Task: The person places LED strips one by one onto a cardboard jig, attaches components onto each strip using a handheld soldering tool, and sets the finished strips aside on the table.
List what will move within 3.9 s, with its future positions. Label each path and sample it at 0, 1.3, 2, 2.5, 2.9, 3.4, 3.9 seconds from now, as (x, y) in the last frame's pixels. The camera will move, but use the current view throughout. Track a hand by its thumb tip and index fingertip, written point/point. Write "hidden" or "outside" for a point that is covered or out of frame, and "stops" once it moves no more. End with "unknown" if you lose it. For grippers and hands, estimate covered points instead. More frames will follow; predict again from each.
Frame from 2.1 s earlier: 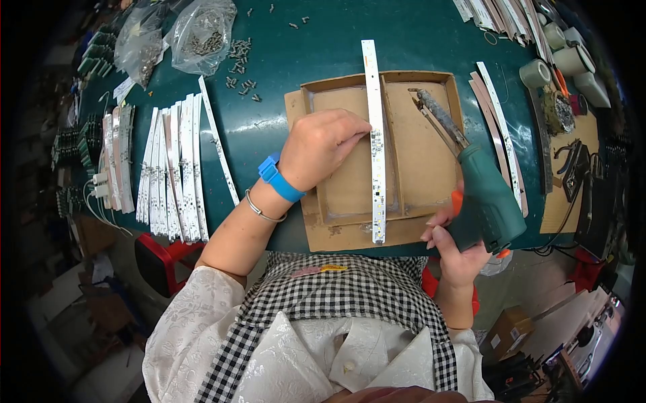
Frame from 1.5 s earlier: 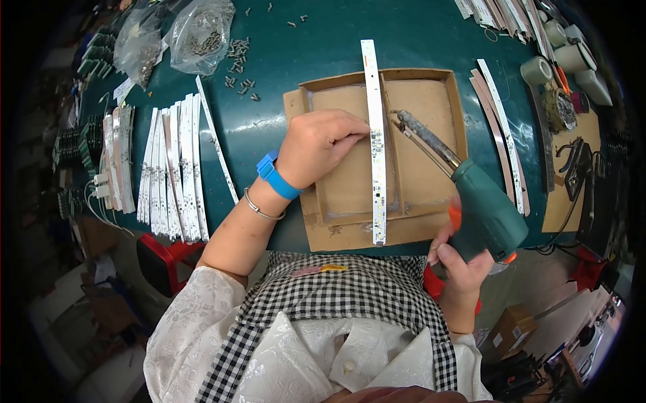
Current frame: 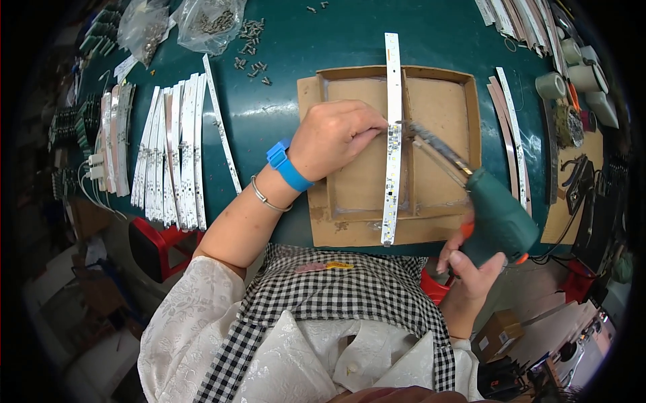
green soldering gun: (495, 207) (532, 167) (492, 158) (448, 142) (470, 165) (459, 171) (509, 180)
white LED strip: (395, 138) (381, 131) (235, 127) (241, 134) stops
white LED strip: (506, 141) (502, 128) (428, 151) (384, 144) (387, 149) stops
left hand: (377, 128)/(385, 123) (377, 249)/(376, 242) (268, 209)/(280, 203) (272, 122)/(270, 111) (277, 85)/(269, 81) (291, 85)/(289, 76) (303, 86)/(305, 81)
right hand: (453, 253)/(467, 215) (516, 186)/(543, 175) (435, 202)/(465, 162) (415, 183)/(425, 176) (428, 199)/(442, 186) (447, 200)/(461, 181) (472, 205)/(492, 181)

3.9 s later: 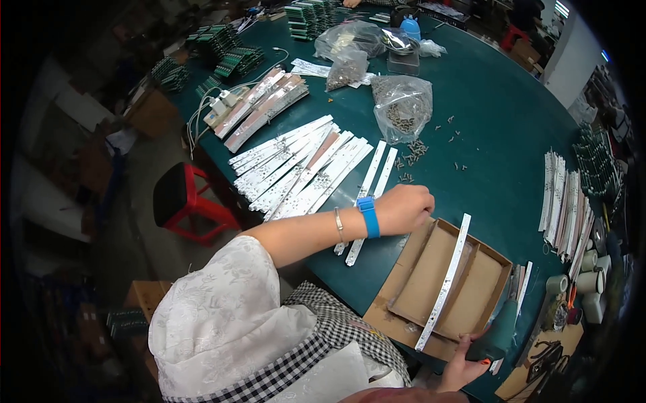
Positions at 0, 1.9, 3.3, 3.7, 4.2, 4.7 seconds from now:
green soldering gun: (499, 330) (482, 292) (486, 293) (488, 297) (495, 299) (498, 299)
left hand: (427, 212)/(429, 209) (439, 294)/(450, 286) (439, 295)/(448, 290) (439, 302)/(444, 294) (441, 302)/(444, 297) (428, 294)/(436, 289)
right hand: (467, 338)/(487, 328) (444, 301)/(465, 288) (443, 303)/(460, 291) (445, 304)/(455, 300) (448, 308)/(475, 292) (453, 307)/(480, 293)

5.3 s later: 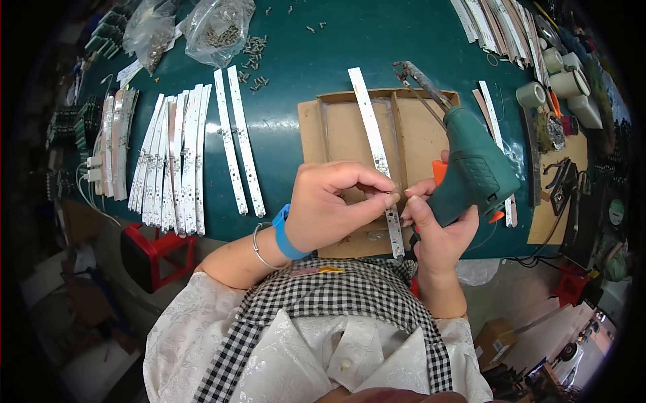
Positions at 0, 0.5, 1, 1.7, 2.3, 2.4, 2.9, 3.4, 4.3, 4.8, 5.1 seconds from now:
green soldering gun: (473, 159) (451, 162) (453, 159) (471, 180) (467, 169) (473, 168) (484, 168) (486, 192) (484, 205) (478, 224) (473, 220)
small metal spring: (396, 195) (393, 203) (384, 184) (372, 162) (383, 173) (385, 175) (394, 185) (375, 162) stops
left hand: (386, 197)/(390, 181) (390, 209)/(390, 199) (387, 214)/(393, 209) (363, 164)/(368, 158) (393, 207)/(399, 196) (401, 209)/(407, 195) (386, 187)/(390, 181) (367, 164)/(369, 159) stops
right hand: (412, 199)/(443, 156) (397, 203)/(412, 189) (400, 199)/(425, 159) (416, 214)/(442, 183) (406, 198)/(429, 170) (412, 197)/(440, 167) (426, 198)/(457, 166) (432, 218)/(463, 185) (432, 237)/(461, 196) (442, 268)/(455, 226) (440, 263)/(454, 227)

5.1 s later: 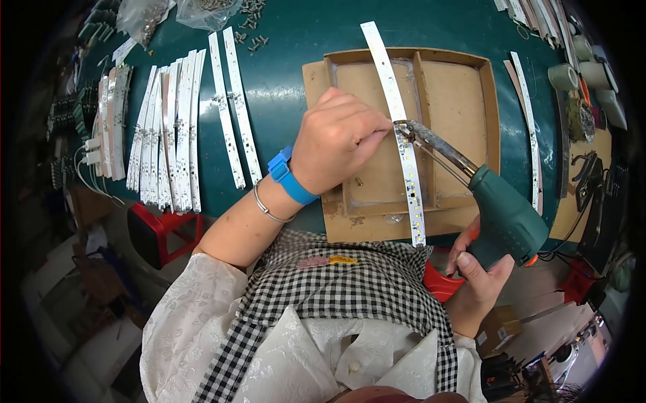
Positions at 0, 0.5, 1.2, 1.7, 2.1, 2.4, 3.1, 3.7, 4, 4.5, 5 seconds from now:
green soldering gun: (503, 209) (501, 211) (540, 212) (567, 179) (551, 162) (556, 167) (475, 150) (508, 170) (500, 162) (489, 160) (498, 163)
white LED strip: (403, 133) (403, 133) (403, 133) (396, 133) (320, 99) (236, 106) stops
white LED strip: (532, 129) (532, 129) (532, 129) (532, 129) (532, 129) (531, 127) (403, 128) stops
left hand: (381, 130)/(386, 127) (381, 125)/(388, 124) (377, 132)/(386, 118) (400, 240)/(423, 231) (341, 235)/(358, 217) (267, 191)/(279, 181) (340, 185)/(351, 174) (369, 183)/(366, 176) (395, 194)/(402, 179) (396, 204)/(402, 193) (406, 196)/(410, 187)
right hand: (462, 255)/(480, 213) (459, 255)/(483, 206) (493, 262)/(514, 203) (539, 188)/(566, 181) (538, 180)/(564, 170) (537, 182)/(561, 174) (432, 175)/(465, 168) (444, 200)/(470, 195) (422, 198)/(446, 176) (420, 198)/(453, 158) (431, 188)/(447, 172)

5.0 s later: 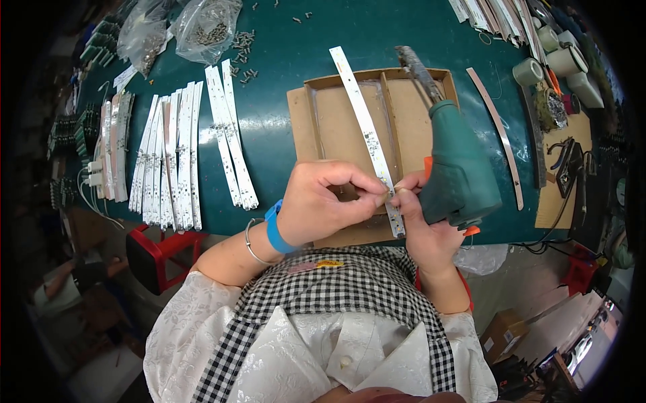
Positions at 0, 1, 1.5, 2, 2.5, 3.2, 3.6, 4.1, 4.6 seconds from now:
green soldering gun: (459, 159) (469, 161) (468, 162) (486, 186) (467, 174) (489, 208) (486, 207) (471, 198) (500, 221)
small metal spring: (391, 193) (363, 134) (365, 136) (367, 136) (370, 143) (370, 144) (373, 147) stops
left hand: (379, 199)/(382, 191) (352, 136)/(357, 134) (353, 139)/(360, 134) (357, 136)/(360, 134) (357, 147)/(368, 141) (360, 147)/(363, 145) (362, 147)/(367, 147) stops
right hand: (402, 190)/(413, 174) (416, 193)/(430, 175) (415, 195)/(430, 172) (433, 224)/(460, 181) (411, 214)/(434, 169) (445, 253)/(465, 205) (431, 243)/(457, 197) (405, 225)/(434, 187) (453, 254)/(473, 205)

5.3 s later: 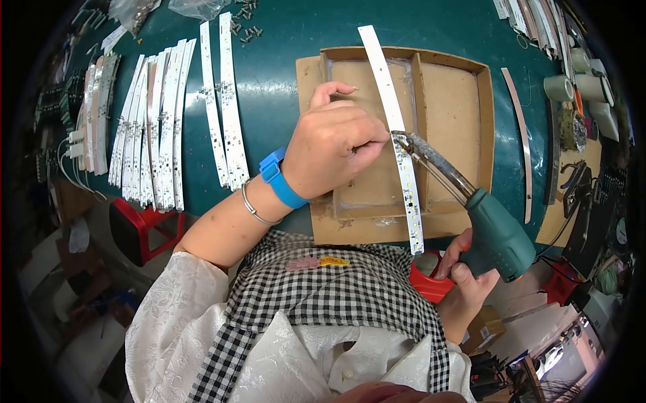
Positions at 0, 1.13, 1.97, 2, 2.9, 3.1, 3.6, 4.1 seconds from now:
green soldering gun: (495, 227) (546, 238) (544, 179) (541, 175) (542, 173) (502, 159) (482, 162) (499, 182)
white LED strip: (400, 141) (400, 141) (399, 135) (398, 137) (221, 95) (222, 97) stops
white LED strip with copper back: (525, 142) (525, 142) (525, 142) (525, 142) (494, 136) (439, 139) (414, 144) (408, 142)
left hand: (378, 137)/(381, 139) (379, 137)/(381, 136) (402, 249)/(419, 236) (400, 249)/(415, 236) (248, 176)/(255, 169) (245, 172)/(251, 171) (294, 178)/(299, 165) (296, 153)/(295, 150)
right hand: (453, 270)/(469, 227) (502, 274)/(518, 219) (528, 191)/(554, 184) (527, 191)/(553, 180) (489, 198)/(521, 169) (449, 196)/(484, 157) (437, 192)/(457, 179) (444, 203)/(469, 191)

